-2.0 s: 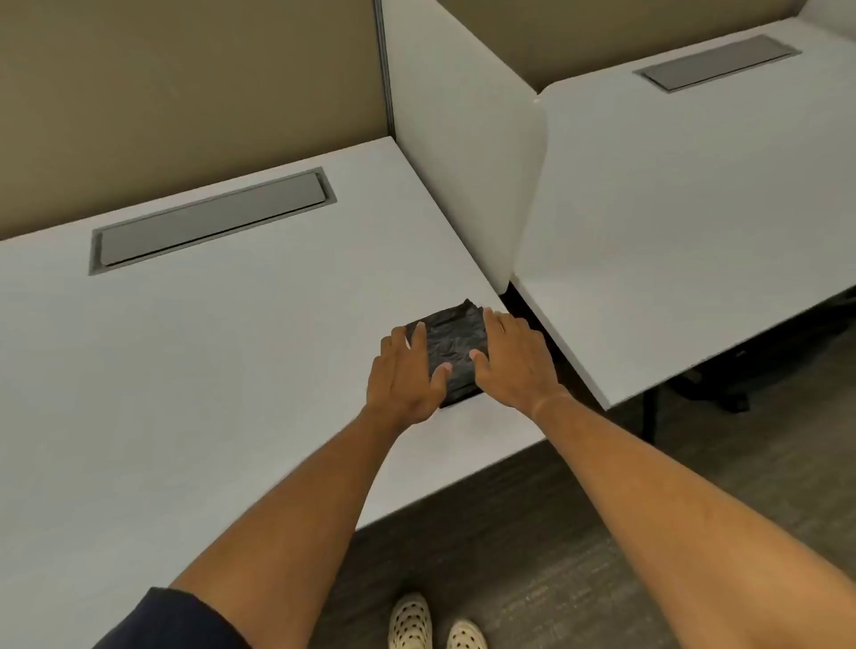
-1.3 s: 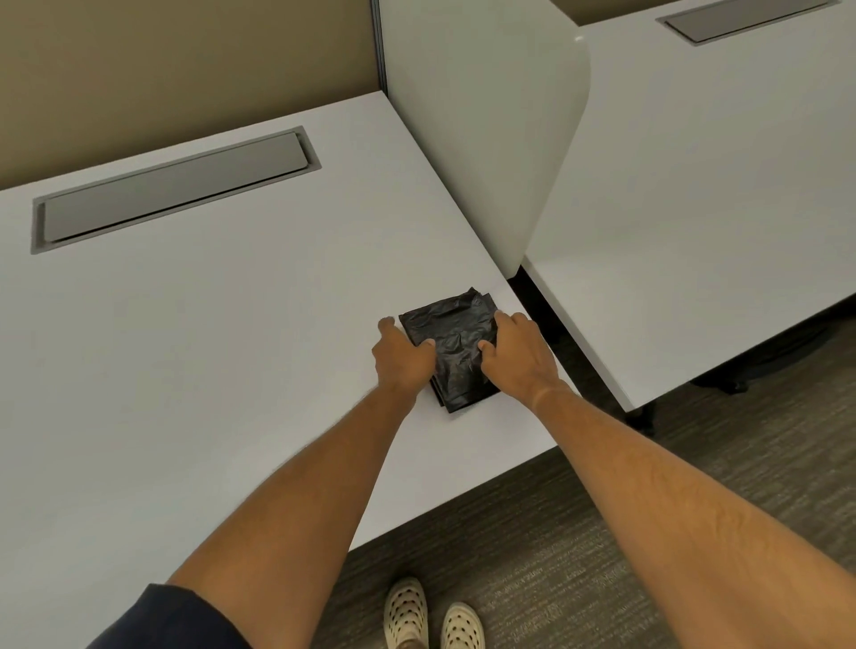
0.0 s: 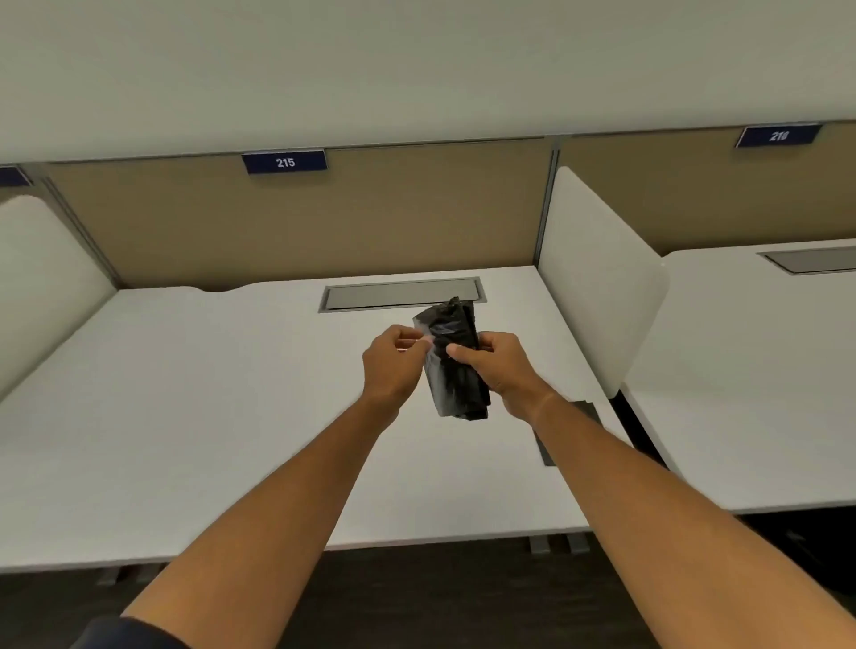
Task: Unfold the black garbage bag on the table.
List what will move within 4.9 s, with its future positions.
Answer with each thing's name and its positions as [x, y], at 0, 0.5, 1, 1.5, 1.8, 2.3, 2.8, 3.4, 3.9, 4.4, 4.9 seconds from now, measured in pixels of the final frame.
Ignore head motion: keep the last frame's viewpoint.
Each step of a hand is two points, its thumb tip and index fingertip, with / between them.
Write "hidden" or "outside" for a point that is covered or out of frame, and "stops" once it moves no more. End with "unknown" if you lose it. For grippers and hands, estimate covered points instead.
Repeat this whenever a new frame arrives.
black garbage bag: [455, 361] [291, 394] [230, 395] [242, 385] [256, 403] [259, 400] [266, 407] [262, 440] [233, 418] [208, 439] [170, 417]
left hand: [426, 337]/[421, 335] [282, 351]/[295, 363] [166, 367]/[185, 383] [138, 372]/[144, 377] [215, 351]/[219, 355] [238, 343]/[256, 358] [101, 364]/[107, 379] [176, 341]/[185, 344] [202, 326]/[191, 339] [185, 340]/[188, 312] [114, 267]/[123, 280]
right hand: [448, 349]/[452, 348] [269, 370]/[279, 382] [255, 362]/[259, 391] [325, 345]/[318, 366] [264, 350]/[271, 361] [241, 360]/[255, 371] [387, 332]/[398, 330] [275, 335]/[285, 337] [246, 327]/[249, 340] [254, 312]/[232, 302] [318, 337]/[291, 326]

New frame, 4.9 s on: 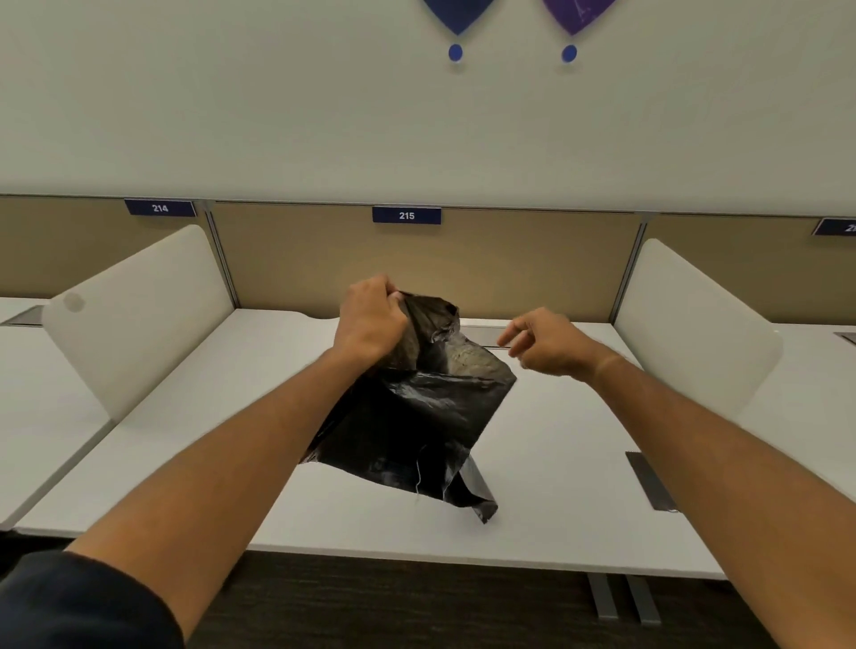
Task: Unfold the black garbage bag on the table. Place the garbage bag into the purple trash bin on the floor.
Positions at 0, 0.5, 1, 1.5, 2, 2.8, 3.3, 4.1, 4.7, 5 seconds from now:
black garbage bag: [415, 408] [402, 411] [385, 374] [354, 407] [316, 480] outside outside outside outside outside
left hand: [395, 290]/[397, 300] [380, 279]/[381, 287] [254, 250]/[254, 255] [246, 305]/[235, 315] [165, 436]/[185, 428] outside outside outside outside outside
right hand: [528, 359]/[501, 348] [443, 387]/[453, 389] [521, 366]/[528, 357] [437, 342]/[440, 345] [371, 413]/[373, 417] outside outside outside outside outside

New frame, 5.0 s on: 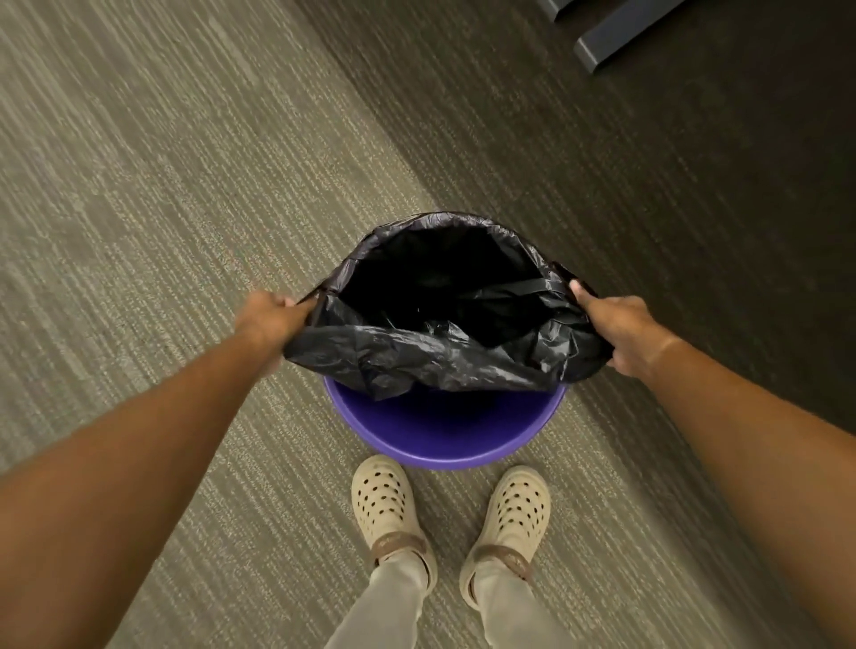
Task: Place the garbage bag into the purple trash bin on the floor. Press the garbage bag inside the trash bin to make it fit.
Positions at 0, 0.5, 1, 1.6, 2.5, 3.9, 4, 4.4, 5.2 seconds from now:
black garbage bag: [445, 308] [450, 333] [448, 337] stops
left hand: [314, 302]/[303, 314] [303, 397]/[306, 395] [325, 425]/[325, 409] [356, 453]/[350, 435] [306, 359]/[317, 357] [429, 394]/[407, 345] [429, 395]/[407, 347] [453, 394]/[442, 360] [444, 410]/[432, 372]
right hand: [563, 281]/[568, 308] [581, 407]/[584, 391] [573, 452]/[565, 436] [522, 454]/[526, 437] [581, 335]/[577, 350] [461, 379]/[462, 327] [469, 380]/[473, 329] [447, 375]/[441, 354] [443, 400]/[445, 367]

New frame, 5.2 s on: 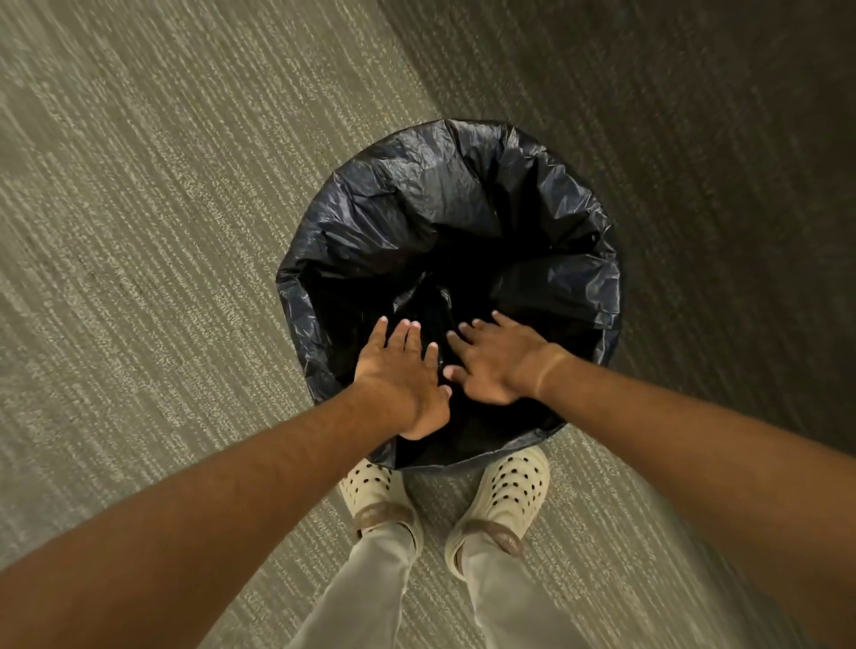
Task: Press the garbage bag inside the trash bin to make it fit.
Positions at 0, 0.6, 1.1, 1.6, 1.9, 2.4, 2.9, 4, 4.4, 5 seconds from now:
black garbage bag: [448, 292] [446, 284] [448, 284] [447, 278] [452, 273] [457, 277] [453, 281] [457, 296] [453, 300] [447, 295]
left hand: [446, 382]/[433, 334] [426, 337]/[419, 289] [443, 362]/[438, 323] [432, 338]/[427, 290] [412, 353]/[407, 312] [443, 301]/[442, 286] [434, 355]/[411, 302] [335, 304]/[299, 240] [295, 280]/[300, 276] [375, 191]/[365, 135]
right hand: [445, 369]/[449, 329] [451, 336]/[442, 284] [439, 285]/[441, 273] [451, 328]/[451, 286] [444, 340]/[446, 283] [451, 298]/[455, 284] [478, 353]/[488, 293] [593, 317]/[631, 275] [626, 288]/[601, 313] [534, 175]/[541, 131]

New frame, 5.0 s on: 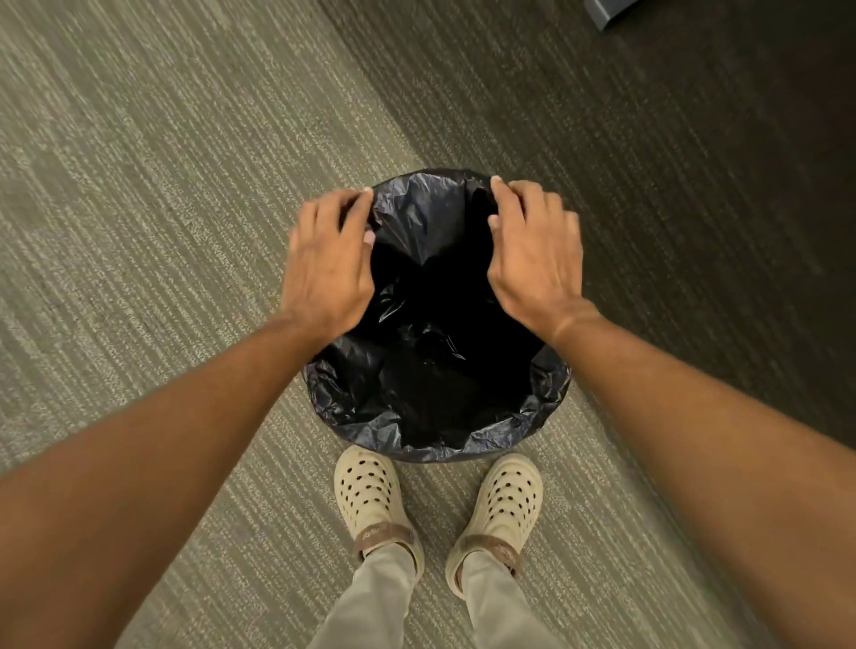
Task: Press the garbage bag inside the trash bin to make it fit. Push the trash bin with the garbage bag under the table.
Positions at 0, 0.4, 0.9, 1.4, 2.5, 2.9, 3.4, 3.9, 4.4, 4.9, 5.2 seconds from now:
black garbage bag: [433, 316] [436, 314] [440, 313] [436, 320] [437, 313] [437, 312] [437, 311] [438, 310] [440, 317] [480, 299] [552, 229]
purple trash bin: [433, 316] [433, 316] [433, 316] [433, 316] [433, 316] [433, 316] [433, 316] [433, 316] [440, 317] [480, 299] [552, 229]
left hand: [369, 231]/[358, 185] [344, 187]/[348, 216] [285, 229]/[297, 254] [296, 316]/[339, 307] [296, 383]/[310, 392] unknown
right hand: [500, 212]/[504, 177] [504, 157]/[505, 192] [579, 203]/[563, 236] [599, 282]/[564, 318] [578, 384]/[545, 388] unknown

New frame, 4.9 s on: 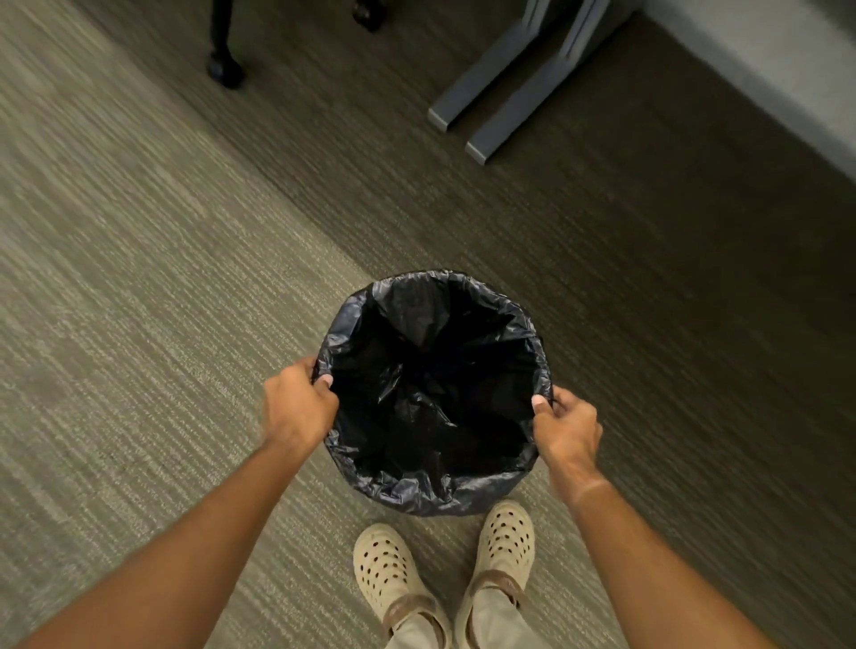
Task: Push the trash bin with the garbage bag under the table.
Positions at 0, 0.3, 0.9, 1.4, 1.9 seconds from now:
black garbage bag: [432, 391] [466, 337] [510, 214] [527, 167] [523, 168]
purple trash bin: [432, 391] [467, 336] [513, 209] [528, 163] [525, 163]
left hand: [320, 374]/[319, 364] [353, 303]/[350, 293] [417, 166]/[409, 163] [451, 117]/[446, 119] [448, 123]/[445, 128]
right hand: [537, 396]/[537, 383] [574, 355]/[574, 346] [600, 242]/[592, 248] [598, 210]/[595, 211] [593, 207]/[590, 207]

